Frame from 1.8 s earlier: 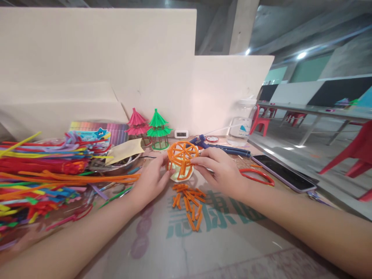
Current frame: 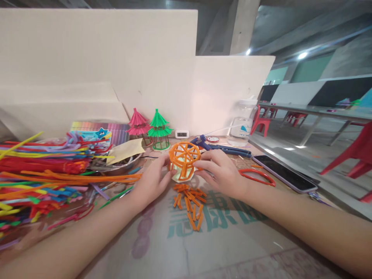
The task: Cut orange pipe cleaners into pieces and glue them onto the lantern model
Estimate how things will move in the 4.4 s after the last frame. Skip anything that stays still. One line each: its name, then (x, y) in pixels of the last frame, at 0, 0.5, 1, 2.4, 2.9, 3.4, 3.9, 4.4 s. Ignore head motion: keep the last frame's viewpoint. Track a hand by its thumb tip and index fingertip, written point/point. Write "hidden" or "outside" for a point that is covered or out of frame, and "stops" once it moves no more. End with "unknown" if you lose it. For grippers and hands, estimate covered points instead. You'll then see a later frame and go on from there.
orange pipe cleaner lantern model: (184, 160) (184, 160) (183, 159) (180, 160) (176, 157) stops
blue hot glue gun: (201, 143) (201, 143) (201, 143) (199, 138) (219, 164) (214, 175) stops
left hand: (175, 170)/(177, 157) (175, 170)/(176, 157) (175, 170)/(176, 157) (173, 167)/(173, 160) (170, 165)/(168, 159) stops
right hand: (199, 171)/(194, 167) (196, 176)/(196, 167) (197, 170)/(196, 168) (199, 146)/(200, 145) (208, 174)/(210, 172) (203, 183)/(210, 182) (204, 181)/(214, 182) (205, 180)/(215, 181)

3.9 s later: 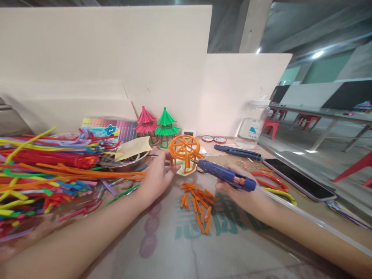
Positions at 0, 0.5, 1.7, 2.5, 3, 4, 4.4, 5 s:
blue hot glue gun: (226, 175) (226, 175) (227, 172) (225, 173) (223, 175) (206, 141) stops
right hand: (214, 182)/(223, 183) (214, 181)/(225, 183) (214, 180)/(224, 181) (214, 182)/(223, 182) (212, 184)/(221, 183) (206, 149)/(209, 148) (217, 175)/(218, 177) (209, 192)/(208, 190)

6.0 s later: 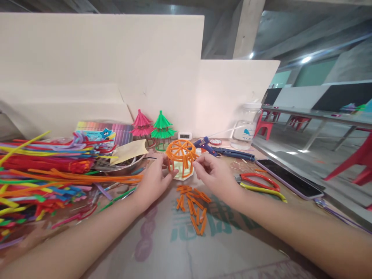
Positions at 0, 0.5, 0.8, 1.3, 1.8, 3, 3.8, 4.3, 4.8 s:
right hand: (194, 164)/(197, 171) (191, 168)/(192, 172) (194, 166)/(195, 178) (191, 167)/(192, 174) (190, 170)/(194, 174) (192, 173)/(191, 161) (202, 162)/(201, 157) (209, 156)/(210, 146) (204, 149)/(205, 147)

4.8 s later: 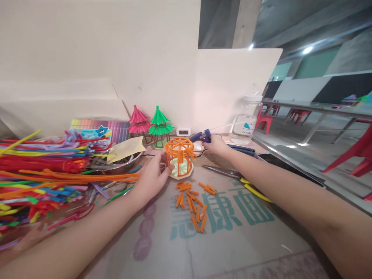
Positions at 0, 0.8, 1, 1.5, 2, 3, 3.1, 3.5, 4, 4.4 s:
orange pipe cleaner lantern model: (180, 157) (176, 151) (177, 150) stops
blue hot glue gun: (201, 136) (219, 173) (220, 174) (220, 176) (220, 175) stops
right hand: (203, 145)/(204, 143) (213, 179)/(217, 176) (214, 180)/(219, 178) (215, 182)/(220, 180) stops

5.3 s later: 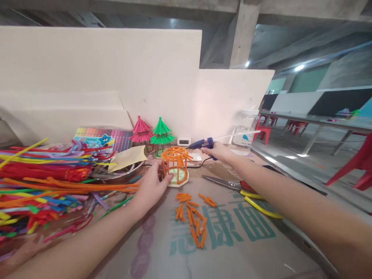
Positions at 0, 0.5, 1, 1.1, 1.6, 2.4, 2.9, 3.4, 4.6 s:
orange pipe cleaner lantern model: (176, 165) (180, 167) (182, 167) stops
left hand: (172, 173)/(168, 165) (175, 177)/(173, 166) (177, 177)/(174, 167) (177, 178)/(174, 166) (177, 178)/(175, 167) (178, 178)/(175, 165) (177, 178)/(178, 172) (193, 201)/(196, 205) (198, 203)/(200, 208)
right hand: (201, 150)/(204, 151) (214, 160)/(213, 154) (214, 207)/(213, 197) (216, 202)/(216, 200) (221, 200)/(221, 204) (214, 197)/(216, 198) (213, 194)/(216, 196) (207, 194)/(209, 195) (205, 197)/(208, 199)

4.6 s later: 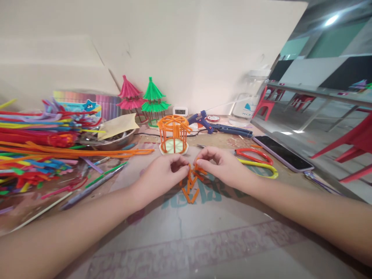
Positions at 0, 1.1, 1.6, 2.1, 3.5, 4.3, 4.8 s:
short orange pipe cleaner piece: (195, 167) (186, 129) (185, 133) (186, 134) hidden hidden hidden
left hand: (189, 168)/(191, 172) (170, 147)/(168, 132) (169, 150)/(170, 137) (169, 150)/(170, 138) stops
right hand: (196, 162)/(198, 164) (193, 133)/(195, 139) (193, 136)/(197, 143) (193, 138)/(195, 143) (193, 143)/(186, 132) (191, 144)/(183, 134) (190, 145)/(182, 133)

